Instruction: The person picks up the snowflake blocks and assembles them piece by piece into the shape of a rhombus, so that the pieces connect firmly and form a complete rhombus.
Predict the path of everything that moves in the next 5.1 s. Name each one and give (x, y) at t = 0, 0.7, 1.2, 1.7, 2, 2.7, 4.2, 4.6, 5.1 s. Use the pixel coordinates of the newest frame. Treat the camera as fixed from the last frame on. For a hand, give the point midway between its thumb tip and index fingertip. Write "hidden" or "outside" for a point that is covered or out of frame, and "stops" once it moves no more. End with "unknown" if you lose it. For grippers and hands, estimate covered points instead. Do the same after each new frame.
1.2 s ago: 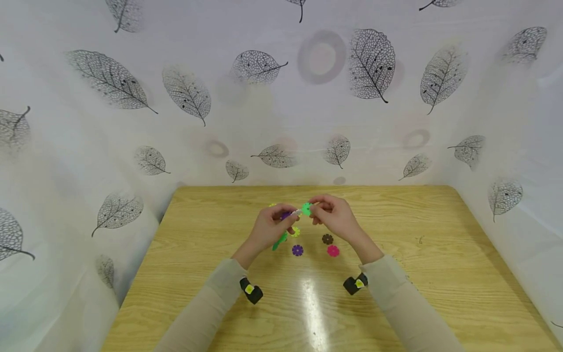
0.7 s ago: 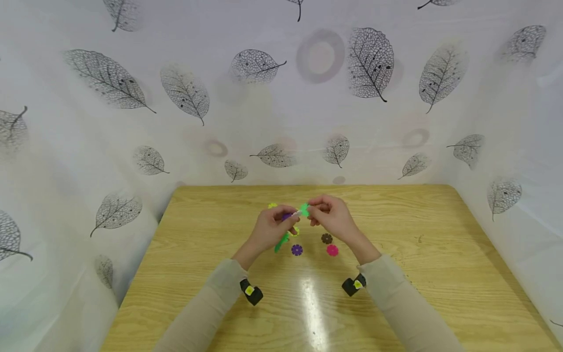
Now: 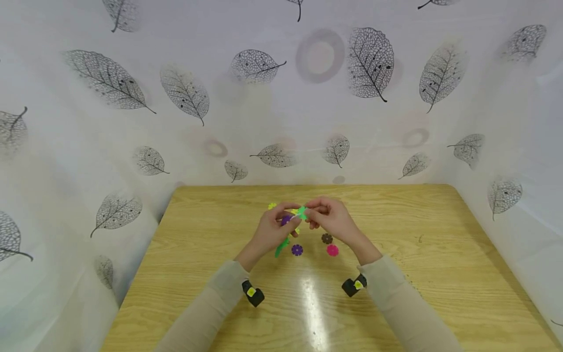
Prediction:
brown snowflake block: (326, 239) (326, 239) (326, 239) (326, 238) (326, 238) (325, 235) (319, 214) (315, 214) (313, 212)
right hand: (305, 210) (308, 211) (322, 225) (325, 235) (325, 238) (326, 236) (321, 215) (318, 212) (315, 211)

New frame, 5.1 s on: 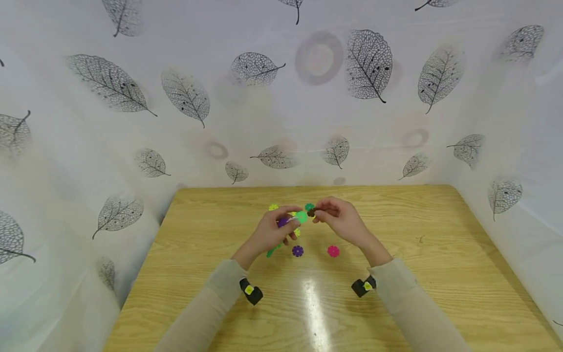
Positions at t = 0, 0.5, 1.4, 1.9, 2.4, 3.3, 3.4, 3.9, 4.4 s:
brown snowflake block: (312, 212) (311, 213) (309, 215) (309, 215) (309, 216) (305, 217) (305, 217) (305, 216) (299, 213)
right hand: (315, 212) (314, 213) (312, 216) (311, 215) (312, 217) (308, 218) (308, 218) (309, 217) (323, 237)

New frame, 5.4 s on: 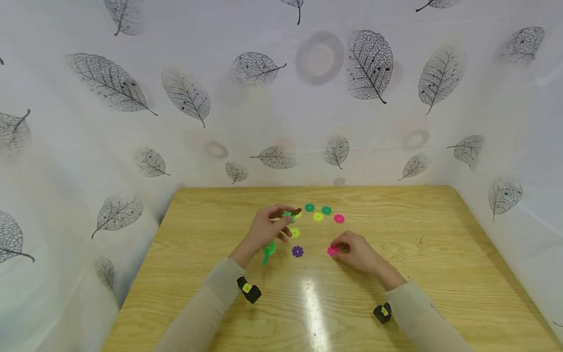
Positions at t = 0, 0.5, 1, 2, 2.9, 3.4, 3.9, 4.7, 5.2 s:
chain of joined snowflake blocks: (272, 242) (271, 242) (270, 243) (272, 243) (273, 244) (274, 245) (277, 246) (279, 248) (285, 255)
light green snowflake block: (289, 217) (288, 217) (288, 217) (291, 217) (293, 221) (294, 221) (295, 222) (297, 225) (298, 230)
brown snowflake block: (296, 211) (296, 211) (296, 210) (298, 212) (300, 216) (301, 216) (303, 218) (303, 219) (303, 222)
pink snowflake block: (333, 250) (332, 251) (330, 248) (320, 216) (311, 212) (310, 213) stops
right hand: (332, 253) (332, 252) (331, 248) (321, 216) (312, 210) stops

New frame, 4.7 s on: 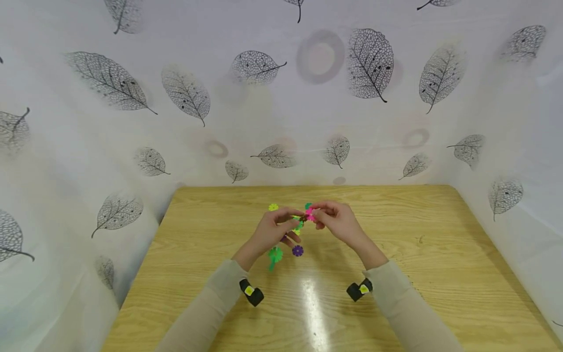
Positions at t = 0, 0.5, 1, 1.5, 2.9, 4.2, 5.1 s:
chain of joined snowflake blocks: (279, 247) (285, 255) (293, 262) (295, 264) (314, 263) (297, 263) (292, 260)
light green snowflake block: (297, 224) (298, 229) (298, 234) (297, 235) (301, 236) (285, 237) (281, 234)
brown snowflake block: (304, 218) (303, 221) (302, 225) (300, 225) (299, 226) (284, 227) (281, 224)
pink snowflake block: (311, 214) (308, 216) (306, 217) (304, 216) (298, 217) (283, 217) (279, 215)
left hand: (302, 219) (302, 216) (304, 215) (303, 215) (301, 217) (286, 218) (281, 215)
right hand: (311, 211) (310, 211) (307, 213) (306, 212) (305, 214) (300, 247) (298, 251)

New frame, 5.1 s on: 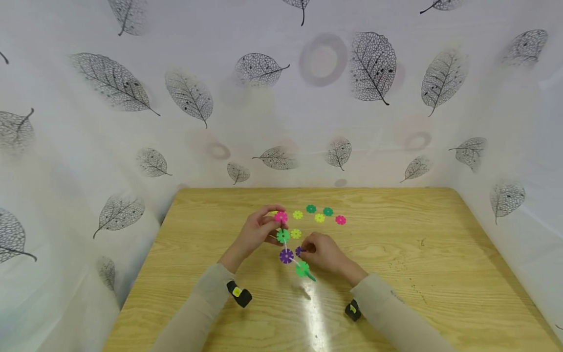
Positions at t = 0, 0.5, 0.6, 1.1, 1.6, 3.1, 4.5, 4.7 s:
chain of joined snowflake blocks: (294, 262) (295, 260) (296, 259) (296, 258) (299, 257) (307, 259) (320, 253) (321, 253)
light green snowflake block: (283, 236) (284, 234) (284, 233) (285, 231) (286, 231) (292, 233) (299, 234) (299, 236)
brown snowflake block: (282, 226) (283, 225) (283, 224) (284, 222) (285, 222) (290, 225) (293, 226) (294, 228)
purple snowflake block: (299, 251) (301, 250) (302, 250) (304, 233) (300, 221) (295, 220) stops
right hand: (300, 253) (299, 253) (299, 253) (304, 234) (303, 224) (297, 225) stops

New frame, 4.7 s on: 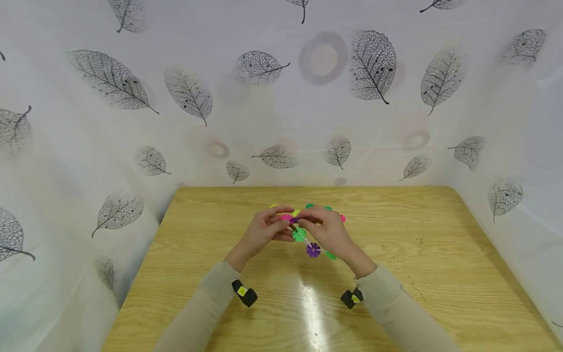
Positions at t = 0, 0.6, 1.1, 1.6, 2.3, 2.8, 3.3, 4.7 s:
pink snowflake block: (342, 218) (342, 218) (342, 218) (342, 218) (340, 218) (339, 221) (338, 222) (313, 218)
right hand: (296, 222) (299, 222) (313, 213) (336, 209) (341, 217) (341, 220) (340, 219) (314, 216)

